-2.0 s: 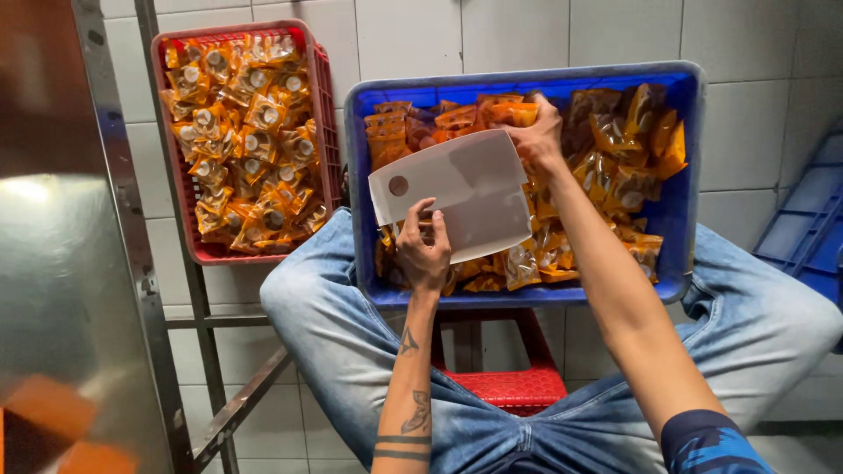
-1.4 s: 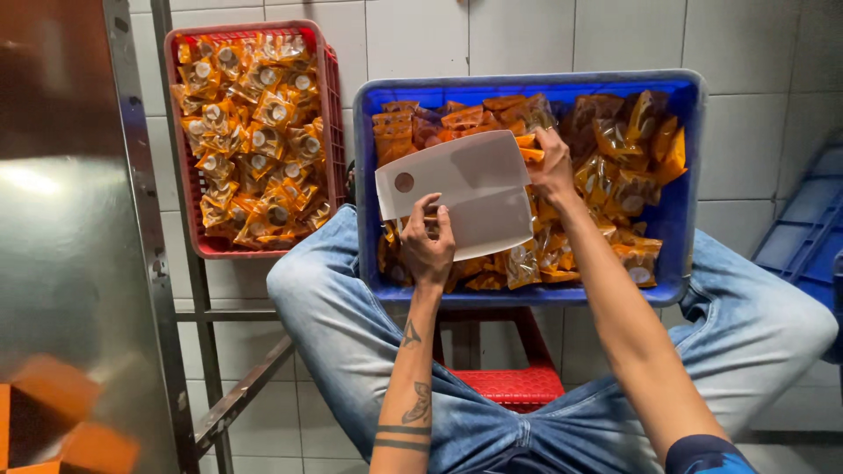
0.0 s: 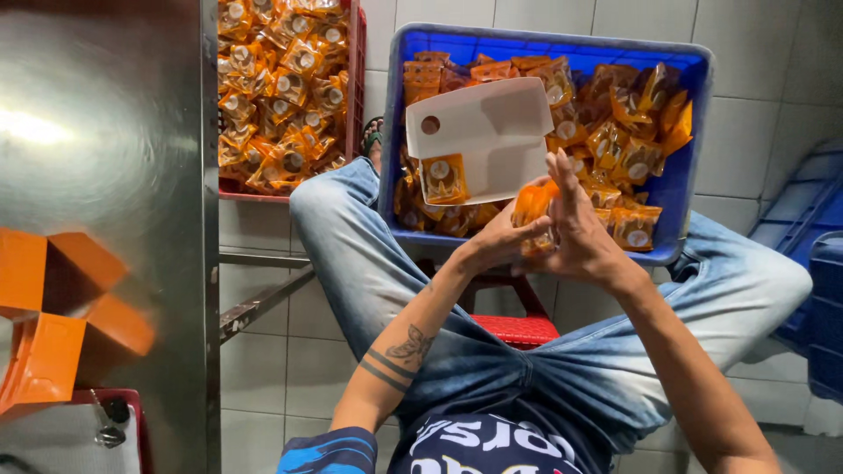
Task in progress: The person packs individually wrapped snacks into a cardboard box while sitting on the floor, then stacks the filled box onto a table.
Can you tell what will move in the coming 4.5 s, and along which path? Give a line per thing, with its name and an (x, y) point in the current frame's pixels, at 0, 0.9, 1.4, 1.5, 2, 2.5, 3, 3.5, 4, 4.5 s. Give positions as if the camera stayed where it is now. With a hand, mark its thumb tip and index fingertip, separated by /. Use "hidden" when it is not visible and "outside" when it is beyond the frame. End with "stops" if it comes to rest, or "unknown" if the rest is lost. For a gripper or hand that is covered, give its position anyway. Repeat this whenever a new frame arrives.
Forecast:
bunch of orange wrapped snacks: (535, 213) (505, 155) (481, 173) stops
bunch of orange wrapped snacks: hidden hidden hidden (613, 141) (620, 154) (620, 164) (610, 234) (560, 230) (535, 267) (534, 268)
left hand: (557, 217)/(561, 192) (456, 158)/(426, 155) (455, 167)/(413, 160) (469, 158)/(428, 146) (490, 160)/(461, 136) (573, 210)/(571, 160) (576, 252)/(602, 191) (563, 231)/(572, 236) (495, 212)/(554, 215) (530, 232)/(553, 223)
right hand: (524, 265)/(556, 159) (492, 158)/(508, 168) (568, 140)/(580, 132) (594, 144)/(632, 127) (605, 170)/(641, 131) (601, 174)/(618, 172) (611, 257)/(610, 197) (533, 292)/(566, 196) (533, 301)/(535, 219) (542, 292)/(539, 220)

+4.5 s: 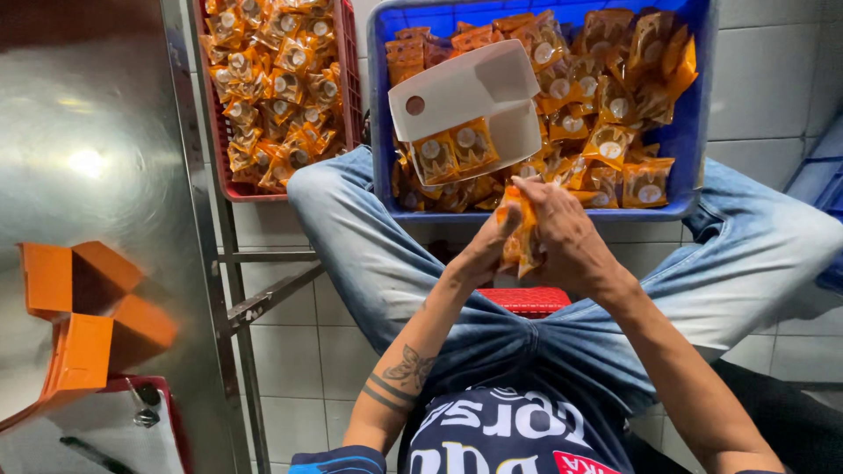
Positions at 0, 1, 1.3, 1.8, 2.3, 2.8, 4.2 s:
bunch of orange wrapped snacks: (519, 230) (513, 124) (505, 132) (509, 128) (509, 128) (509, 128) hidden
orange wrapped snack: hidden (443, 203) (446, 208) (474, 203) (503, 192) (487, 188) (487, 188)
orange wrapped snack: hidden hidden hidden (611, 139) (513, 187) (547, 183) (557, 179)
left hand: (510, 194)/(540, 183) (445, 158)/(412, 177) (449, 165)/(419, 178) (455, 158)/(463, 161) (517, 177)/(523, 174) (453, 149)/(443, 152) (435, 119)/(383, 72)
right hand: (534, 255)/(516, 181) (502, 133)/(524, 125) (499, 135)/(523, 130) (614, 155)/(609, 137) (503, 205)/(504, 156) (534, 215)/(539, 158) (516, 153)/(496, 77)

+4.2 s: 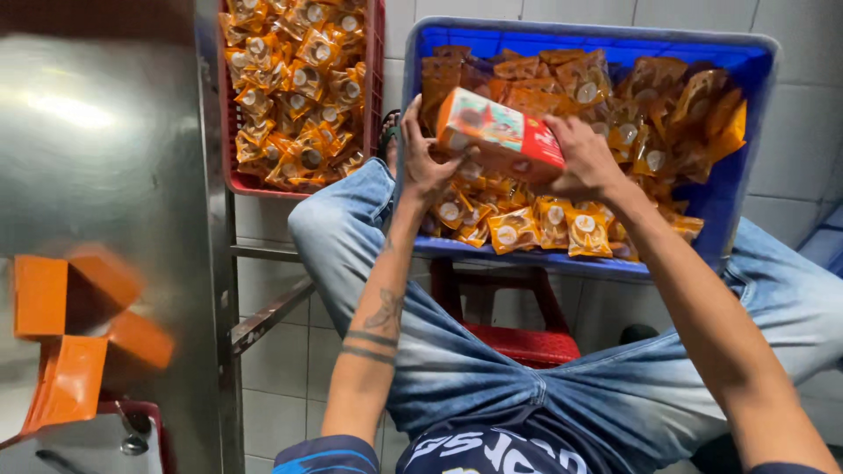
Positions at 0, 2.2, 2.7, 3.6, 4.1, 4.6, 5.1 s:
orange cardboard snack box with white interior: (501, 137) (89, 107) stops
orange cardboard snack box with white interior: (79, 329) outside outside outside (302, 313) (452, 263) (654, 111)
orange cardboard snack box with white interior: (71, 361) outside outside outside (208, 444) (369, 363) (498, 120)
left hand: (470, 154)/(424, 99) (58, 367)/(42, 344) (60, 374)/(47, 373) (153, 397)/(140, 387) (360, 434)/(281, 444) (456, 357)/(393, 283) (521, 176)/(528, 158)

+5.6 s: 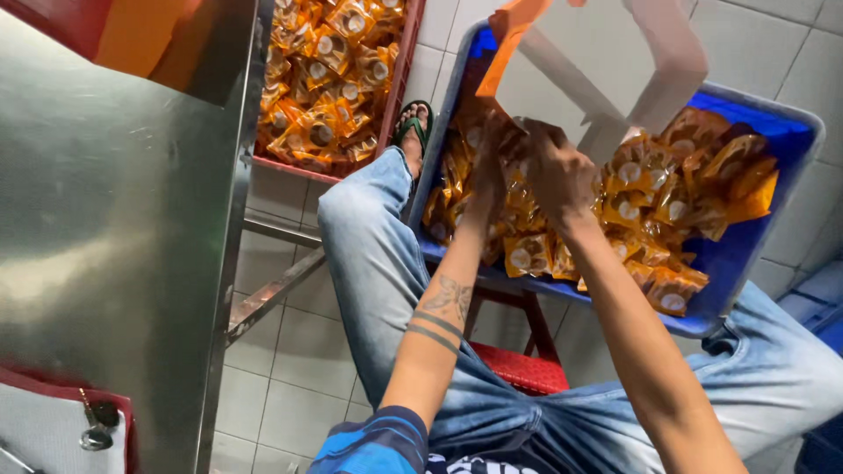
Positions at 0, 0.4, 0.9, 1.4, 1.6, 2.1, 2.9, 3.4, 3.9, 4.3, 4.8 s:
orange cardboard snack box with white interior: (626, 66) (628, 148) (663, 190) stops
orange cardboard snack box with white interior: (547, 59) (561, 88) (582, 129) stops
bunch of orange wrapped snacks: hidden hidden hidden (542, 233) (535, 203) (456, 193) (476, 213) (475, 210) (467, 202) (524, 255) (586, 288)
left hand: (486, 121)/(495, 112) (449, 144)/(448, 136) (492, 211)/(496, 205) (486, 205)/(485, 191) (509, 189)/(498, 192) (464, 187)/(478, 174) (447, 173)/(498, 159) (455, 170)/(497, 157) (452, 170)/(484, 152) (538, 230)/(545, 216) (574, 258)/(596, 261)
right hand: (526, 137)/(526, 128) (580, 210)/(576, 205) (523, 266)/(517, 232) (543, 223)/(548, 225) (550, 189)/(547, 185) (519, 179)/(518, 163) (490, 240)/(494, 220) (473, 252)/(491, 221) (480, 246)/(485, 231) (562, 294)/(547, 276) (606, 252)/(598, 248)

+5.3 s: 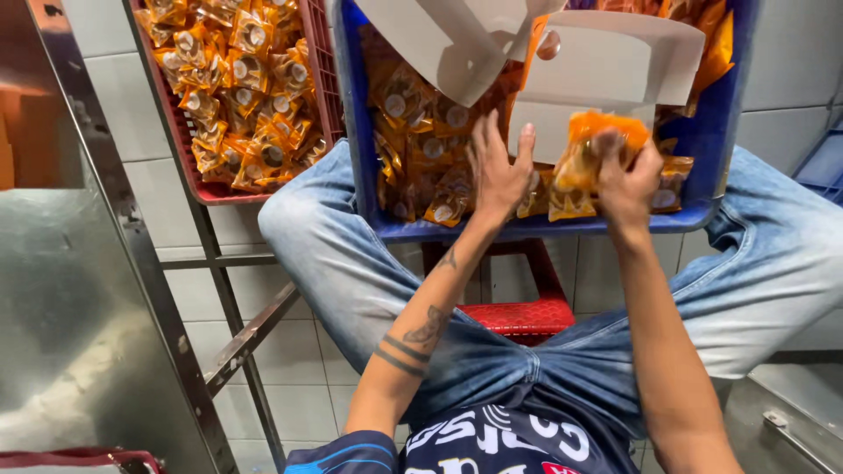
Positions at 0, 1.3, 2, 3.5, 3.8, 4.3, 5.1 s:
bunch of orange wrapped snacks: (599, 151) (552, 131) stops
bunch of orange wrapped snacks: hidden (520, 180) (479, 191) (593, 128) (599, 125) stops
bunch of orange wrapped snacks: hidden hidden hidden hidden hidden (541, 207) (516, 193)
left hand: (533, 132)/(509, 114) (510, 198)/(499, 183) (467, 173)/(499, 164) (562, 171)/(567, 124) (545, 200)/(542, 185) (559, 229)/(558, 173) (540, 198)/(535, 165)
right hand: (612, 128)/(604, 154) (519, 193)/(545, 172) (461, 214)/(502, 160) (594, 123)/(613, 125) (574, 209)/(579, 192) (554, 195)/(547, 201) (673, 186)/(680, 173)

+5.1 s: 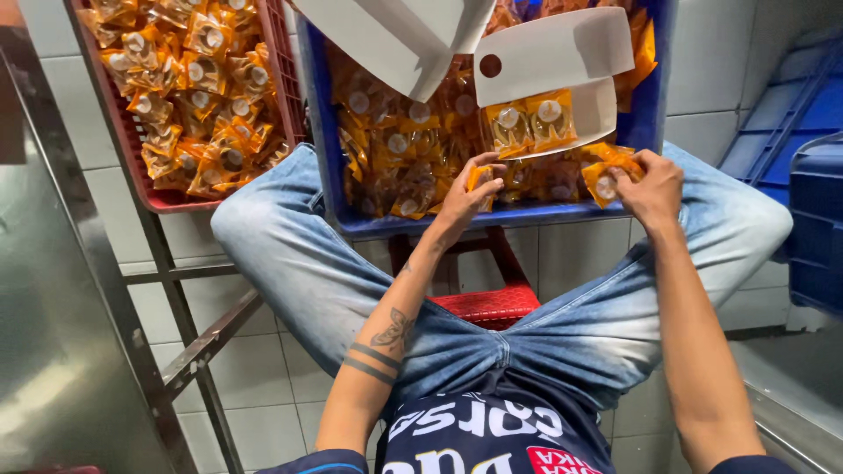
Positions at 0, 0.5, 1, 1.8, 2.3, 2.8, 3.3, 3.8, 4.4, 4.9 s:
orange cardboard snack box with white interior: (551, 83) (551, 83) (551, 83) (551, 83) (551, 83) (551, 83) (547, 82) (572, 121) (480, 211) (438, 256)
bunch of orange wrapped snacks: (508, 128) (508, 128) (508, 128) (508, 128) (508, 128) (508, 128) (501, 122) (486, 152) (412, 191) hidden
bunch of orange wrapped snacks: (551, 120) (551, 120) (551, 120) (551, 120) (551, 120) (551, 120) (540, 120) (541, 173) (455, 239) hidden
bunch of orange wrapped snacks: (479, 179) (510, 190) (509, 194) (536, 204) (583, 146) (594, 102) (583, 113) (603, 192) (499, 292) hidden
left hand: (502, 182)/(496, 153) (486, 180)/(487, 155) (495, 196)/(499, 167) (533, 179)/(544, 143) (544, 152)/(517, 121) (489, 163)/(514, 122) (496, 134)/(475, 124) (448, 170)/(441, 136) (367, 231)/(455, 190) (356, 229)/(442, 196)
right hand: (618, 171)/(623, 160) (537, 207)/(533, 205) (524, 202)/(551, 189) (495, 224)/(518, 208) (549, 141)/(575, 136) (583, 90)/(615, 86) (592, 98)/(605, 109) (621, 178)/(612, 175) (522, 307)/(557, 237) (492, 369)/(482, 324)

